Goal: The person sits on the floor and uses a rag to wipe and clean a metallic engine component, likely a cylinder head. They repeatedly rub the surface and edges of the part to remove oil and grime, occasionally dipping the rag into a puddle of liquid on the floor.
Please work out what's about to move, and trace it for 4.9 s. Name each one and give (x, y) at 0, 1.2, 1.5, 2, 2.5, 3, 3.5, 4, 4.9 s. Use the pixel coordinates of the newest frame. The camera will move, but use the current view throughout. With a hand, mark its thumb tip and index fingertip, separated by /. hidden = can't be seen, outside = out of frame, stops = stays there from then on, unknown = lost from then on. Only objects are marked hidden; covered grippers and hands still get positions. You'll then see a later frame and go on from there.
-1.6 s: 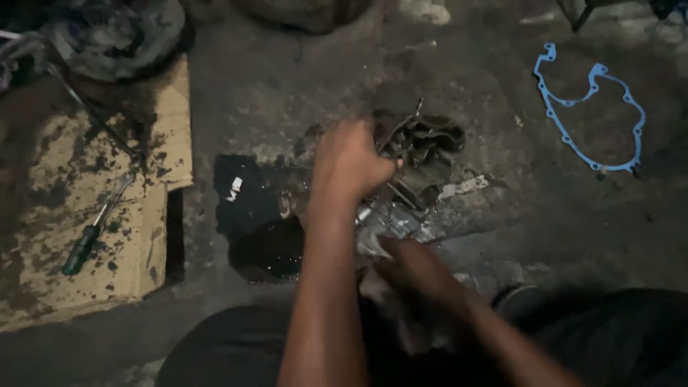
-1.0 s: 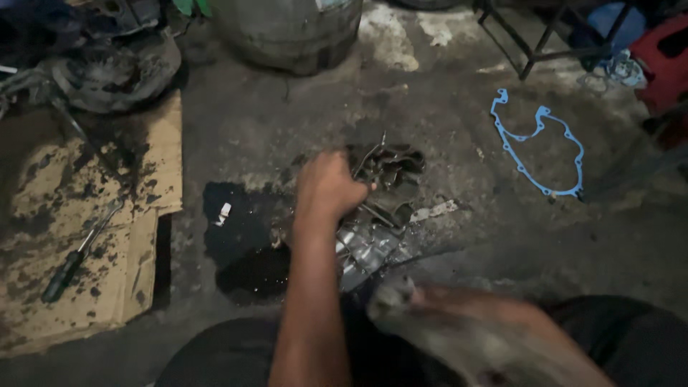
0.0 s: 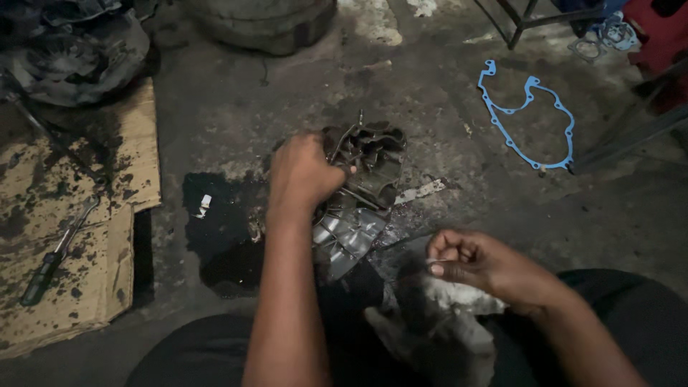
metal engine casing: (349, 199) (353, 188) (351, 189) (349, 190) (350, 189) (348, 186) (353, 184) (351, 188) (340, 186)
dirty off-white rag: (441, 322) (361, 330) (346, 326) (351, 315) (360, 312) (347, 319) (351, 321) (363, 311) (371, 308)
left hand: (353, 171)/(327, 154) (345, 169)/(322, 154) (344, 171)/(327, 148) (347, 170)/(321, 149) (349, 167)/(321, 144) (347, 166)/(323, 150) (346, 162)/(321, 142) (354, 167)/(322, 145) (345, 168)/(314, 155)
right hand: (433, 277)/(432, 267) (319, 238)/(320, 234) (320, 254)/(314, 236) (331, 247)/(321, 237) (331, 238)/(333, 228) (322, 234)/(317, 223) (328, 236)/(326, 226) (346, 250)/(340, 235) (360, 237)/(355, 224)

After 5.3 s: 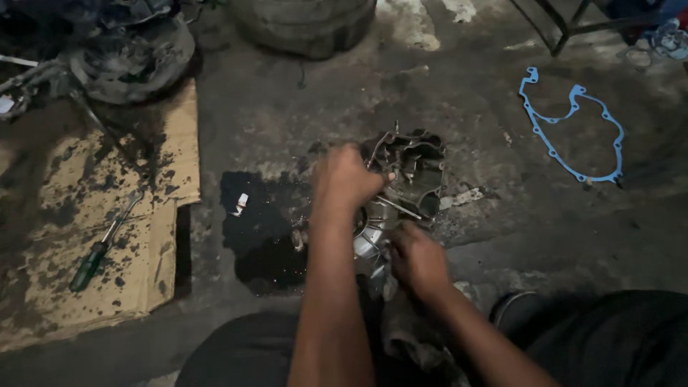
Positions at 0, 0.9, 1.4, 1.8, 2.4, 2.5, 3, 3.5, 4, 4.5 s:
metal engine casing: (387, 200) (391, 198) (399, 194) (395, 195) (396, 195) (398, 200) (403, 194) (401, 194) (395, 194) (393, 196)
dirty off-white rag: (409, 322) (400, 319) (388, 297) (389, 297) (385, 293) (384, 297) (387, 293) (386, 292) (382, 287) (393, 288)
left hand: (394, 179)/(362, 165) (390, 178)/(362, 161) (392, 184)/(372, 162) (389, 186)/(374, 167) (386, 184)/(374, 162) (387, 182)/(375, 156) (390, 179)/(376, 160) (390, 178)/(375, 158) (383, 177)/(375, 161) (395, 178)/(369, 156)
right hand: (396, 255)/(387, 236) (387, 254)/(380, 243) (387, 232)/(378, 213) (389, 238)/(391, 226) (389, 235)/(381, 217) (398, 256)/(384, 223) (399, 251)/(388, 214) (397, 249)/(385, 216) (382, 231)/(375, 210) (400, 245)/(406, 248)

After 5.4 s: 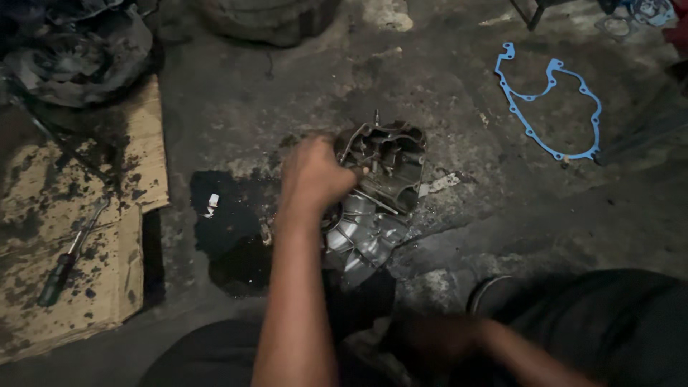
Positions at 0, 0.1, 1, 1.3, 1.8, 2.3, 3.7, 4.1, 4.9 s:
metal engine casing: (363, 198) (363, 199) (355, 195) (352, 199) (350, 200) (341, 194) (344, 199) (350, 199) (361, 196)
dirty off-white rag: (371, 344) (370, 342) (498, 298) (489, 294) (530, 239) (532, 263) stops
black oily rag: (363, 299) (363, 299) (363, 299) (363, 299) (363, 299) (363, 299) (411, 250) (447, 229) (380, 284)
left hand: (365, 174)/(341, 156) (361, 176)/(342, 158) (359, 175)/(333, 144) (355, 176)/(322, 143) (356, 169)/(322, 145) (343, 164)/(308, 146) (329, 165)/(316, 156) (347, 166)/(322, 147) (349, 158)/(343, 142)
right hand: (409, 355)/(392, 347) (421, 341)/(405, 333) (514, 275)/(512, 268) (533, 261)/(527, 245) (525, 243)/(529, 223) (400, 319)/(377, 293) (421, 242)/(414, 232) (452, 230)/(456, 217) (405, 268)/(405, 267)

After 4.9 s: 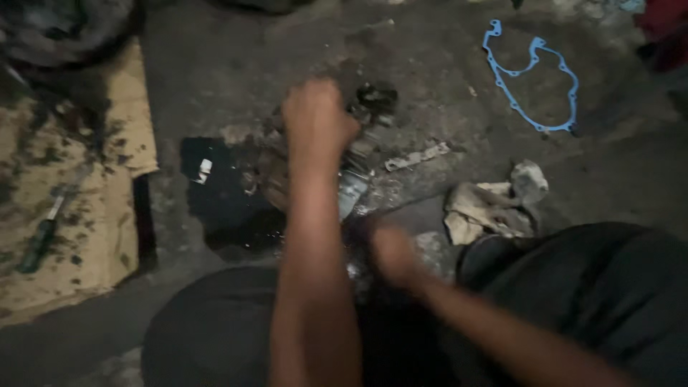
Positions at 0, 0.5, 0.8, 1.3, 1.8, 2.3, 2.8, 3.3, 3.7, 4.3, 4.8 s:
metal engine casing: (348, 157) (338, 164) (330, 163) (341, 165) (355, 157) (346, 161) (343, 168) (343, 170) (214, 127) (135, 193) (142, 156)
black oily rag: (363, 245) (409, 198) (334, 256) (334, 265) (371, 217) (448, 212) (451, 197) (451, 194) (381, 200) (232, 178) (232, 171)
left hand: (338, 118)/(332, 103) (327, 128)/(318, 112) (321, 127)/(310, 106) (332, 125)/(322, 106) (343, 118)/(332, 104) (333, 122)/(321, 107) (333, 130)/(317, 110) (327, 123)/(314, 111) (163, 85)/(115, 110) (73, 185)/(37, 212) (69, 113)/(31, 136)
right hand: (386, 232)/(386, 232) (414, 191)/(413, 189) (348, 255)/(339, 241) (351, 262)/(348, 256) (384, 233)/(386, 234) (453, 205)/(446, 199) (475, 181)/(467, 185) (473, 177)/(463, 181) (401, 196)/(396, 178) (263, 174)/(264, 157) (259, 192)/(240, 168)

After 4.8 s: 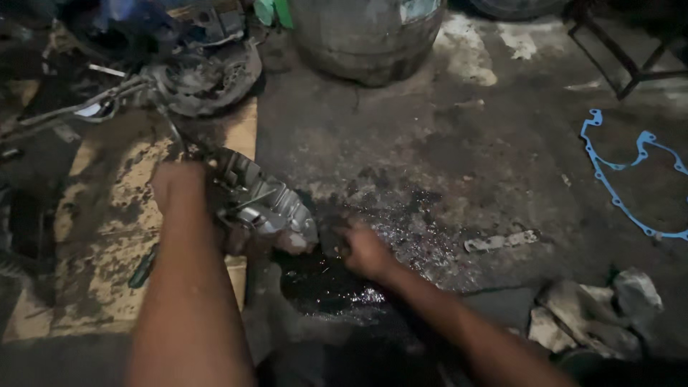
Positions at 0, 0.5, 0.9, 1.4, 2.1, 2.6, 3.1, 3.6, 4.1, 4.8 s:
black oily rag: (335, 236) (286, 303) (344, 305) (361, 254) (344, 250) (342, 245) (337, 240) (360, 295) (357, 248) (345, 263)
left hand: (214, 164)/(182, 179) (214, 157)/(187, 166) (212, 158)/(189, 164) (205, 158)/(184, 159) (205, 160)/(184, 165) (204, 166)/(184, 165) (200, 160)/(181, 163) (204, 152)/(185, 156) (206, 146)/(187, 158) (202, 153)/(185, 157)
right hand: (348, 253)/(334, 227) (310, 304)/(282, 294) (345, 291)/(334, 298) (378, 260)/(345, 230) (333, 242)/(339, 237) (359, 252)/(337, 230) (327, 252)/(321, 241) (366, 289)/(343, 280) (358, 251)/(348, 223) (344, 273)/(330, 245)

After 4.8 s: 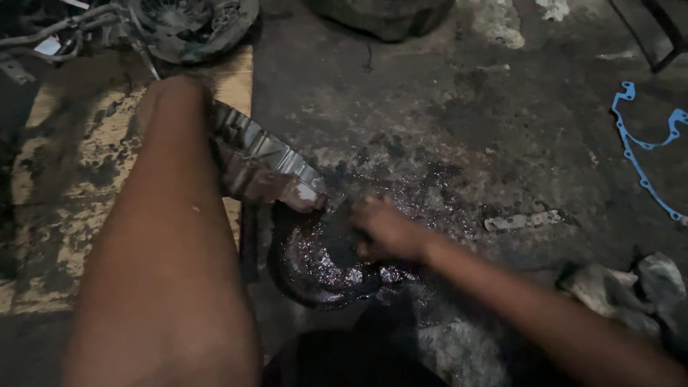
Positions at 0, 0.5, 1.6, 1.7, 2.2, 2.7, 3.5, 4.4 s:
metal engine casing: (260, 159) (262, 158) (274, 168) (270, 168) (261, 169) (264, 169) (342, 207) hidden
black oily rag: (344, 234) (410, 263) (290, 225) (282, 233) (353, 285) (378, 208) (378, 208) hidden
left hand: (199, 106)/(178, 110) (199, 102)/(177, 108) (208, 89)/(186, 103) (209, 88)/(187, 104) (200, 86)/(178, 106) (214, 117)/(185, 132) (300, 187)/(251, 181) unknown
right hand: (362, 252)/(346, 221) (437, 255)/(423, 234) (292, 246)/(294, 235) (287, 275)/(291, 256) (370, 294)/(347, 288) (564, 253)/(553, 212) outside unknown

